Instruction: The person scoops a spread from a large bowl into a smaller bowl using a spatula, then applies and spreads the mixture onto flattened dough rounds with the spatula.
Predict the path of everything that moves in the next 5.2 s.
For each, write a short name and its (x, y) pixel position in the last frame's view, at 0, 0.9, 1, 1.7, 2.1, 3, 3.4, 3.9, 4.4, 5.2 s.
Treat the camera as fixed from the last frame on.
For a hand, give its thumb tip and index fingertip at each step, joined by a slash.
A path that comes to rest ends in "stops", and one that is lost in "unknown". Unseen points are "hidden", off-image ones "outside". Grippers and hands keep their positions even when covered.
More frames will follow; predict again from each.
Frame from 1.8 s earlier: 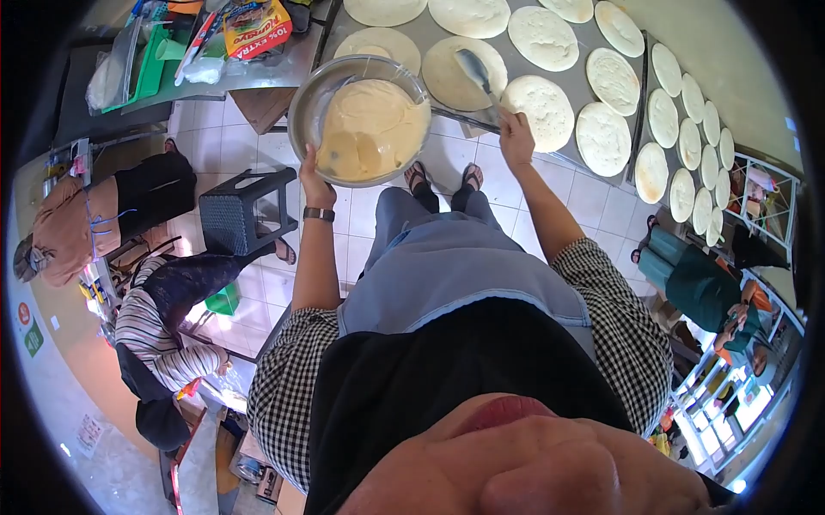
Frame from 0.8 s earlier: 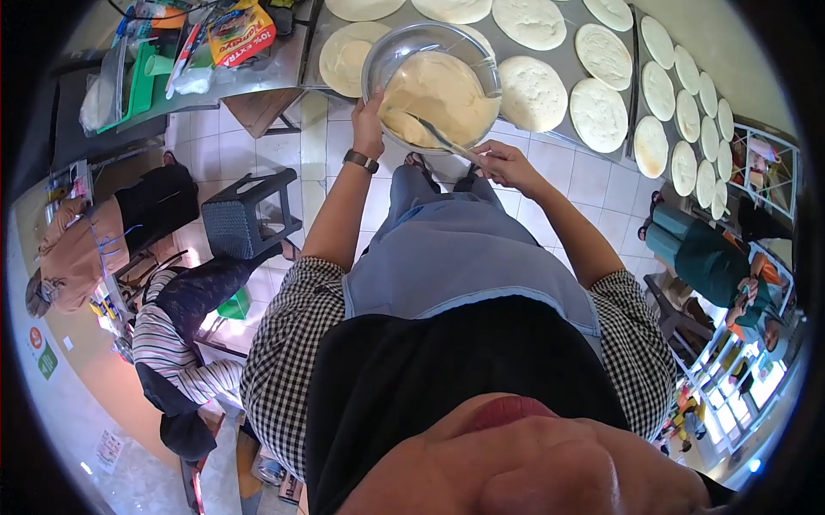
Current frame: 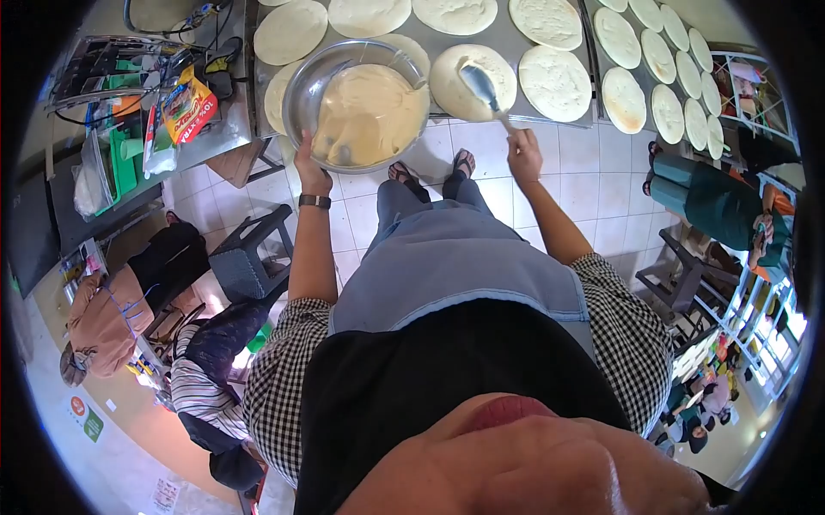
stainless steel mixing bowl: (356, 106) (415, 86) (427, 85) (422, 71) (409, 66) (447, 80) (425, 71) (420, 72) (406, 76) (394, 73)
wooden-handled spatula: (498, 109) (459, 131) (466, 137) (562, 100) (548, 102) (482, 81) (469, 81) (473, 81) (455, 83) (442, 88)
left hand: (304, 131)/(316, 123) (360, 93)/(362, 87) (372, 92)/(375, 89) (366, 81)/(374, 78) (351, 75)/(362, 75) (387, 88)/(400, 86) (365, 87)/(380, 84) (359, 90)/(372, 85) (350, 99)/(363, 92) (334, 103)/(348, 95)
right hand: (513, 138)/(512, 131) (502, 135)/(492, 129) (504, 142)/(493, 143) (570, 133)/(569, 125) (552, 130)/(552, 121) (519, 115)/(508, 97) (512, 146)/(510, 130) (529, 118)/(531, 110) (589, 114)/(571, 94) (577, 157)/(560, 144)

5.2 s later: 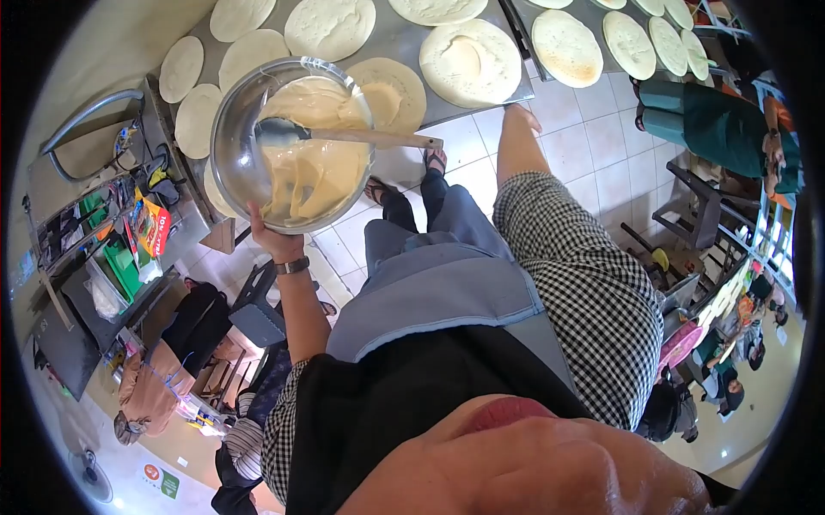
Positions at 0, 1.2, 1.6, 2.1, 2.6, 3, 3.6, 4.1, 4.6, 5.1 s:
stainless steel mixing bowl: (293, 144) (338, 139) (341, 146) (304, 136) (285, 129) (269, 121) (252, 129) (291, 88) (314, 65) (332, 43)
wooden-handled spatula: (346, 135) (380, 133) (356, 122) (361, 140) (350, 149) (346, 107) (365, 56) (309, 83) (353, 106) (379, 94)
left hand: (249, 205)/(263, 184) (292, 186)/(306, 170) (298, 188)/(310, 173) (257, 173)/(269, 160) (242, 154)/(258, 147) (232, 158)/(250, 145) (222, 173)/(235, 159) (247, 128)/(256, 119) (265, 98)/(275, 91) (281, 70)/(288, 63)
right hand: (541, 128)/(521, 118) (452, 158)/(455, 123) (404, 122)/(388, 111) (405, 119)/(400, 108) (362, 136)/(369, 142) (369, 99)/(372, 107) (386, 63)/(387, 56) (352, 81)/(344, 69) (401, 100)/(398, 98) (423, 97)/(421, 102)

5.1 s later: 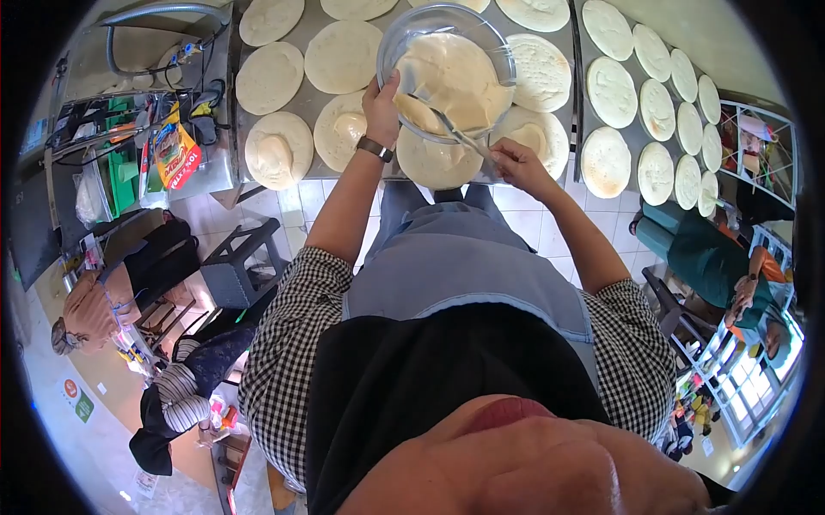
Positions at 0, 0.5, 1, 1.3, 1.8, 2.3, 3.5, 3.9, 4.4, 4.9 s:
stainless steel mixing bowl: (446, 73) (450, 67) (434, 67) (422, 73) (385, 100) (301, 123) (273, 140) (279, 140) (284, 156) (261, 144)
wooden-handled spatula: (462, 135) (523, 129) (546, 109) (541, 107) (437, 125) (338, 167) (328, 116) (331, 143) (325, 136) (310, 163)
left hand: (395, 72)/(397, 66) (393, 71)/(403, 68) (379, 76)/(389, 72) (367, 85)/(374, 82) (330, 112)/(335, 105) (258, 147)/(269, 139) (237, 168)/(243, 159) (241, 168)/(250, 163) (251, 190)/(262, 180) (230, 176)/(241, 167)
right hand: (495, 155)/(491, 157) (541, 141)/(534, 142) (553, 131)/(556, 126) (558, 135)/(553, 131) (475, 125)/(469, 119) (368, 163)/(369, 170) (362, 97)/(357, 92) (356, 118)/(360, 121) (349, 124)/(350, 133) (327, 145)/(332, 151)

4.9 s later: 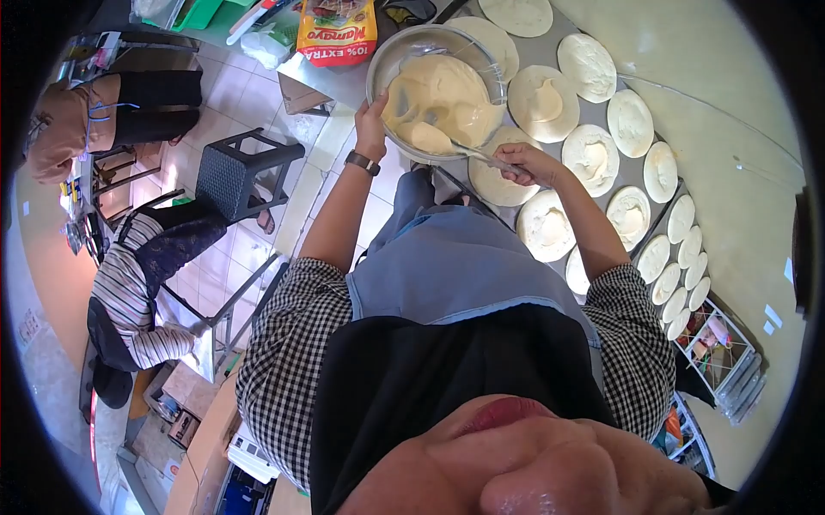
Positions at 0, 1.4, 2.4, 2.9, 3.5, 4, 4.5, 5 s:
stainless steel mixing bowl: (437, 93) (430, 98) (451, 71) (440, 83) (482, 79) (523, 89) (531, 82) (503, 62)
wooden-handled spatula: (469, 152) (501, 103) (523, 108) (532, 26) (549, 101) (522, 153) (547, 140) (593, 86)
left hand: (382, 91)/(387, 89) (374, 94)/(379, 93) (396, 61)/(404, 65) (380, 75)/(389, 78) (432, 59)/(434, 63) (485, 59)/(483, 60) (490, 53)/(486, 59) (456, 40)/(459, 48)
right hand: (501, 155)/(498, 162) (548, 119)/(542, 116) (545, 113)/(534, 118) (540, 46)/(543, 42) (574, 130)/(570, 124) (551, 179)/(546, 176) (567, 163)/(556, 162) (592, 106)/(595, 103)

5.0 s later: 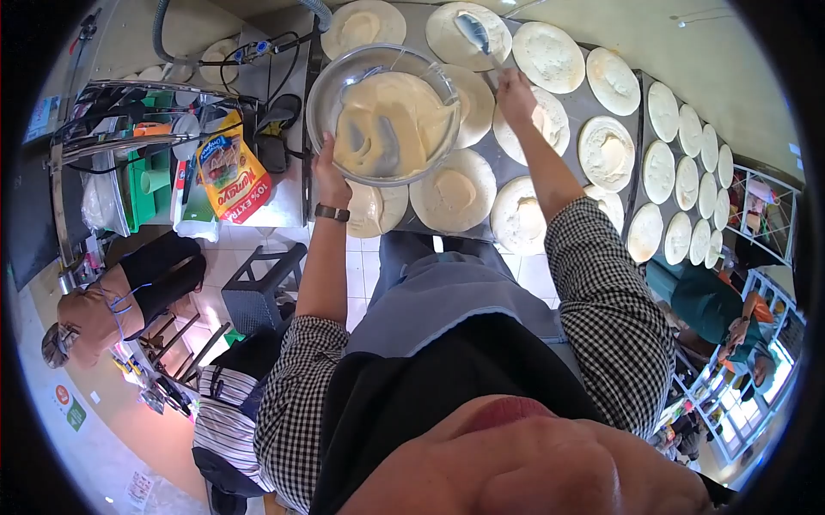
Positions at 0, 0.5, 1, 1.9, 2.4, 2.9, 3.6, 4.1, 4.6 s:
stainless steel mixing bowl: (383, 115) (400, 114) (436, 120) (488, 102) (478, 128) (513, 132) (523, 131) (537, 100) (536, 120)
wooden-handled spatula: (491, 57) (504, 75) (484, 162) (582, 101) (556, 96) (576, 155) (553, 185) (634, 113) (614, 118)
left hand: (326, 133)/(340, 130) (340, 123)/(348, 120) (383, 100)/(389, 97) (440, 101)/(440, 101) (429, 137)/(426, 134) (468, 118)/(458, 112) (478, 118)/(476, 119) (493, 86)/(490, 89) (492, 110)/(489, 108)
right hand: (503, 77)/(505, 72) (531, 96)/(522, 94) (528, 172)/(523, 167) (593, 119)/(586, 122) (567, 115)/(567, 110) (609, 159)/(604, 152) (584, 191)/(576, 197) (641, 129)/(633, 127) (620, 136)/(621, 128)

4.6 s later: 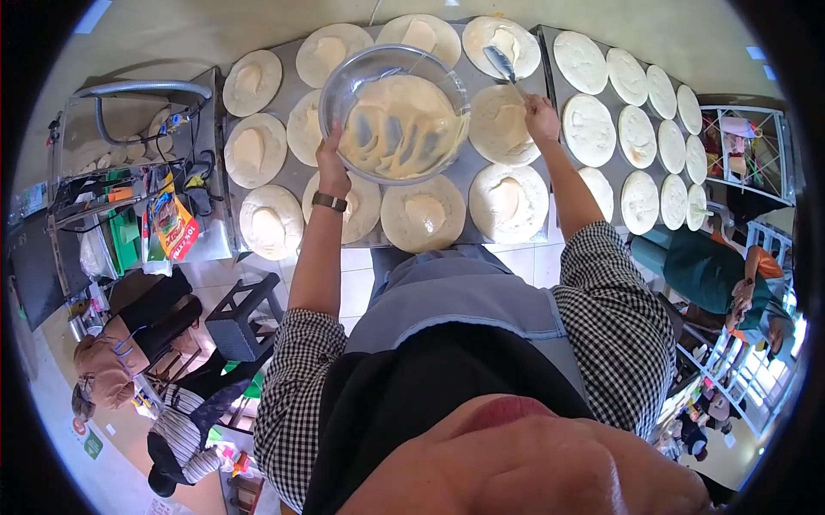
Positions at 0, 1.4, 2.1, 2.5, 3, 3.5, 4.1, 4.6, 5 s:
stainless steel mixing bowl: (394, 115) (377, 153) (418, 173) (444, 192) (503, 188) (509, 174) (541, 178) (547, 162) (544, 151)
wooden-handled spatula: (517, 85) (502, 54) (493, 192) (484, 235) (552, 241) (580, 219) (595, 205) (572, 206) (580, 194)
left hand: (336, 122)/(347, 120) (312, 173)/(327, 164) (362, 151)/(371, 145) (402, 152)/(409, 158) (460, 161)/(464, 160) (469, 161)/(466, 160) (517, 154)/(503, 145) (525, 123)/(514, 130) (508, 132)/(504, 134)
right hand: (530, 102)/(529, 94) (522, 80)/(522, 69) (533, 197)/(526, 184) (518, 243)/(517, 238) (567, 260)/(553, 259) (579, 237)/(583, 230) (621, 229)/(621, 216) (598, 215)/(591, 215) (605, 205)/(594, 204)

